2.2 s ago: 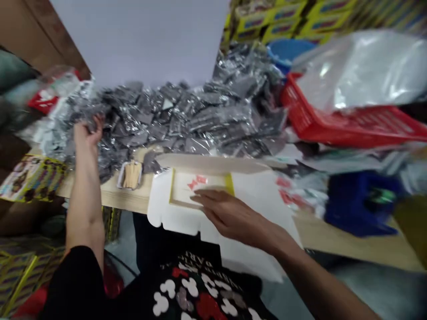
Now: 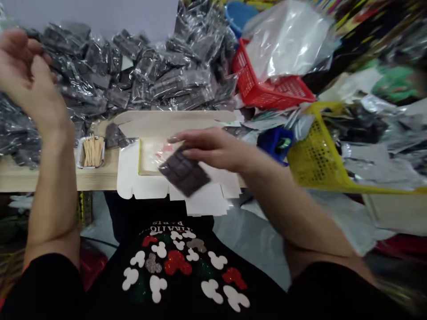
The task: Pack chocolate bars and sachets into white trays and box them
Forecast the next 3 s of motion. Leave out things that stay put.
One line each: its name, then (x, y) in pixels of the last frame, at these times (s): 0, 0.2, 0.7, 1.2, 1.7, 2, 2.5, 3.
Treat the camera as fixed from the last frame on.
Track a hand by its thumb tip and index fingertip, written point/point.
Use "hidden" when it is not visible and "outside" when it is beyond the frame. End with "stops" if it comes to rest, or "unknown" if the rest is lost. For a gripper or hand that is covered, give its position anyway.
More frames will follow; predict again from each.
wrapped dark chocolate bar: (185, 171) (155, 155) (158, 157) (156, 158) (161, 153) (154, 148) (152, 150) (150, 151)
left hand: (31, 30)/(33, 31) (116, 142)/(122, 137) (156, 166)/(158, 156) (154, 163)/(157, 158) (162, 173)/(163, 165) (161, 170)/(164, 166) (160, 170)/(162, 167) (163, 173)/(166, 164)
right hand: (180, 159)/(168, 150) (162, 144)/(156, 141) (182, 161)/(169, 153) (240, 145)/(232, 134) (261, 130)/(250, 126) (247, 144)/(247, 135) (235, 121)/(233, 112) (236, 114)/(235, 117)

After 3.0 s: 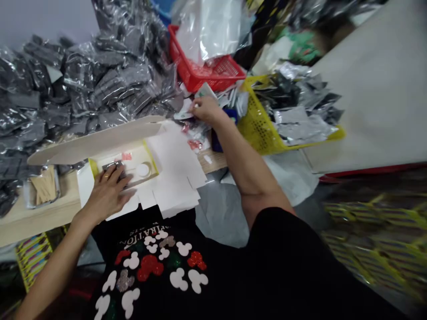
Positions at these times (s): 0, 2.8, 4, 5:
yellow printed carton with white lid: (123, 164) (127, 167) stops
wrapped dark chocolate bar: (112, 169) (118, 180) stops
silver foil sachet: hidden (344, 63) (141, 176) (141, 176)
left hand: (131, 188)/(133, 176) (109, 172)/(108, 166) (120, 177)/(121, 169) (100, 172)/(98, 160)
right hand: (186, 109)/(187, 112) (308, 72)/(315, 80) (164, 169)/(148, 162) (154, 148)/(148, 141)

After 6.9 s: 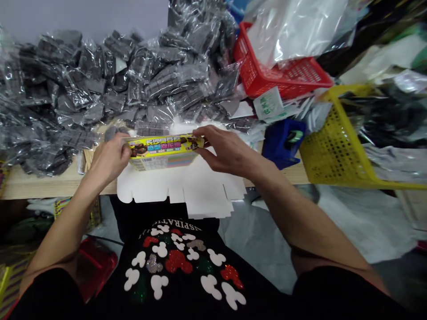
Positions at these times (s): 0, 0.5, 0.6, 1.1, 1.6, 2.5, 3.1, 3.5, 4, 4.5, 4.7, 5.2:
yellow printed carton with white lid: (163, 150) (168, 148) (165, 141) (180, 139) (176, 141) (178, 162) (181, 164) (182, 158) (180, 159) (175, 154) stops
left hand: (130, 149)/(132, 139) (153, 153)/(154, 147) (165, 154)/(171, 144) (181, 144)/(184, 135) (180, 148)/(187, 140) (184, 176)/(195, 168) (191, 187)/(196, 181) (181, 137)/(170, 140) (179, 122)/(171, 119) (129, 117)/(124, 100) (118, 118)/(106, 105) (117, 129)/(105, 138)
right hand: (197, 150)/(188, 138) (192, 151)/(176, 139) (196, 147)/(179, 138) (294, 146)/(288, 150) (287, 159)/(293, 163) (228, 154)/(225, 141) (222, 171)/(220, 144) (250, 169)/(248, 157) (246, 165)/(241, 164) (221, 154)/(210, 144) (219, 151)/(208, 143) (196, 148)/(185, 149)

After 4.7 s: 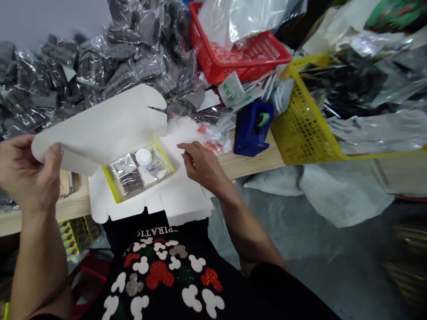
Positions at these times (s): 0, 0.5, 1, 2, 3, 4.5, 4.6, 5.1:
yellow printed carton with white lid: (139, 167) (137, 166) (133, 171) (136, 167) (137, 170) (122, 164) (119, 158) (124, 160)
silver foil sachet: (155, 170) (155, 170) (151, 175) (150, 177) (153, 173) hidden hidden hidden
left hand: (60, 146)/(43, 134) (61, 158)/(52, 170) (60, 164)/(53, 175) (142, 186)/(137, 172) unknown
right hand: (186, 154)/(175, 147) (163, 155)/(154, 156) (171, 163)/(165, 167) (166, 170)/(167, 174) (167, 158)/(158, 144) (153, 135)/(157, 137) (150, 130)/(151, 134) (158, 151)/(152, 142)

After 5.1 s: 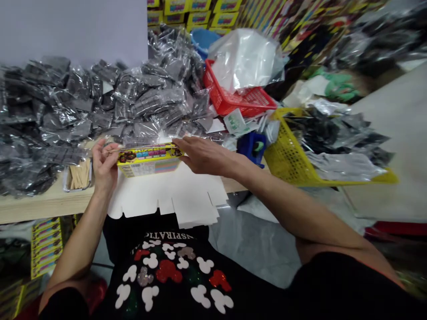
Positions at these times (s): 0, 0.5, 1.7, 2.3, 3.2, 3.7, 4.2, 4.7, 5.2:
yellow printed carton with white lid: (150, 158) (145, 160) (145, 160) (146, 158) (147, 160) (146, 160) (140, 161) stops
left hand: (117, 151)/(106, 142) (112, 156)/(118, 150) (109, 153)/(119, 155) (120, 163)/(121, 152) (116, 164)/(118, 147) (112, 164)/(106, 142) (110, 163)/(108, 145) (111, 166)/(103, 145) (116, 158)/(120, 153)
right hand: (180, 155)/(174, 147) (176, 155)/(169, 145) (175, 158)/(165, 143) (174, 155)/(167, 140) (175, 159)/(167, 143) (173, 159)/(165, 143) (168, 161)/(161, 145) (166, 160)/(159, 145) (166, 159)/(155, 153)

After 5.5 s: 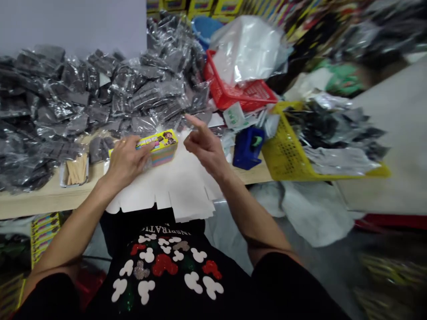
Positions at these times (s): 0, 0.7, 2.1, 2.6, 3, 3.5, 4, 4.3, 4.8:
left hand: (149, 153)/(153, 145) (153, 143)/(163, 151) (163, 143)/(162, 133) (169, 135)/(166, 138) (169, 138)/(159, 148) (159, 140)/(154, 152) (162, 172)/(153, 165) (162, 175)/(151, 177) (156, 151)/(150, 155)
right hand: (183, 142)/(175, 117) (159, 146)/(155, 122) (174, 156)/(174, 114) (168, 165)/(170, 109) (168, 169)/(167, 109) (173, 170)/(159, 171) (171, 175)/(152, 176) (169, 180)/(161, 183) (173, 174)/(162, 176)

